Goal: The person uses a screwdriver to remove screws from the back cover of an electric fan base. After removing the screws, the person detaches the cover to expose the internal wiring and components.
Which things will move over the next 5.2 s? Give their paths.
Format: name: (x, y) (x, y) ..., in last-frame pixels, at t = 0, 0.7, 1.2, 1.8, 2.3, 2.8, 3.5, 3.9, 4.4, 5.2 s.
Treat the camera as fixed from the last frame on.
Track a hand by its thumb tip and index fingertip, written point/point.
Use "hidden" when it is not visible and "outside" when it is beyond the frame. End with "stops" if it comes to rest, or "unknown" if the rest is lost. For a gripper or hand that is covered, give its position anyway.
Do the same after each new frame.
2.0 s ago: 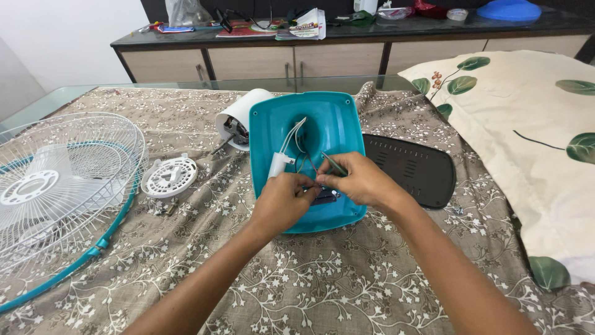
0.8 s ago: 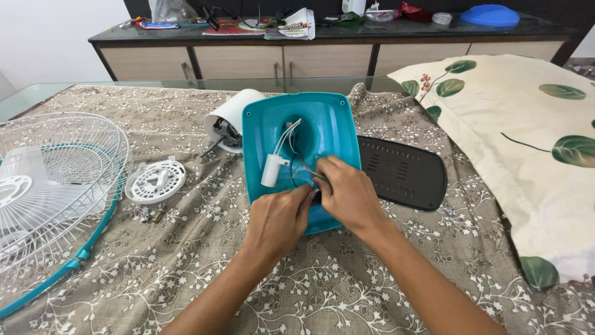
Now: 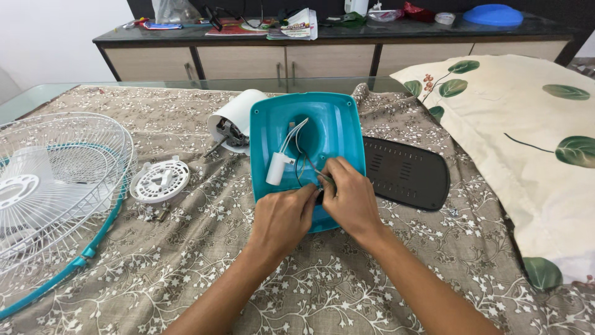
teal fan base: (308, 159) (310, 163) (308, 166) (307, 166) (309, 164) (307, 163) (300, 164) (302, 166) (306, 165) (302, 170)
green-handled screwdriver: (325, 177) (344, 170) (351, 184) (339, 198) (333, 198) (335, 200) (336, 202) (332, 204) (331, 204) (337, 203)
left hand: (313, 196)/(311, 196) (318, 201)/(319, 194) (315, 204)/(314, 194) (305, 204)/(302, 199) (312, 187)/(308, 183) (313, 191)/(312, 186) (308, 188)/(304, 183) (300, 181)/(295, 178) (311, 195)/(318, 165) (277, 177)/(272, 150)
right hand: (322, 177)/(327, 177) (333, 164)/(336, 163) (333, 172)/(333, 167) (326, 201)/(321, 187) (322, 206)/(322, 191) (321, 202)/(321, 190) (314, 201)/(317, 190) (310, 207)/(322, 183) (314, 205)/(323, 172) (318, 185)/(328, 179)

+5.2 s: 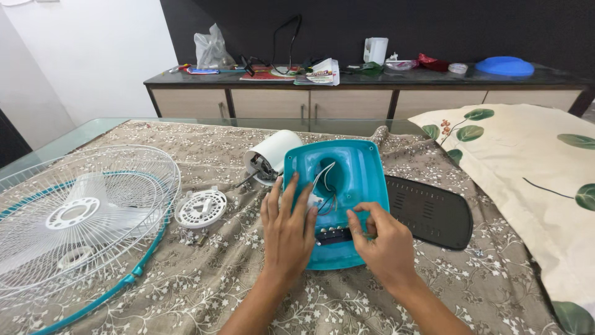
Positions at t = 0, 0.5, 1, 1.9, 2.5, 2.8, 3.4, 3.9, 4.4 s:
teal fan base: (336, 202) (335, 200) (343, 196) stops
green-handled screwdriver: (367, 234) (345, 217) (354, 213) (355, 224) (349, 219) (352, 217) (349, 208) (342, 206) (336, 204)
left hand: (314, 208)/(310, 184) (316, 212)/(305, 186) (322, 214)/(313, 189) (325, 215)/(324, 194) (327, 216)/(324, 193) (329, 214)/(314, 183) (327, 216)/(322, 189) stops
right hand: (350, 216)/(358, 211) (343, 225)/(344, 212) (350, 218)/(349, 203) (348, 222)/(346, 214) (347, 222)/(344, 216) (350, 217)/(349, 210) (351, 209)/(353, 206) (343, 213)/(346, 210) (351, 222)/(347, 214)

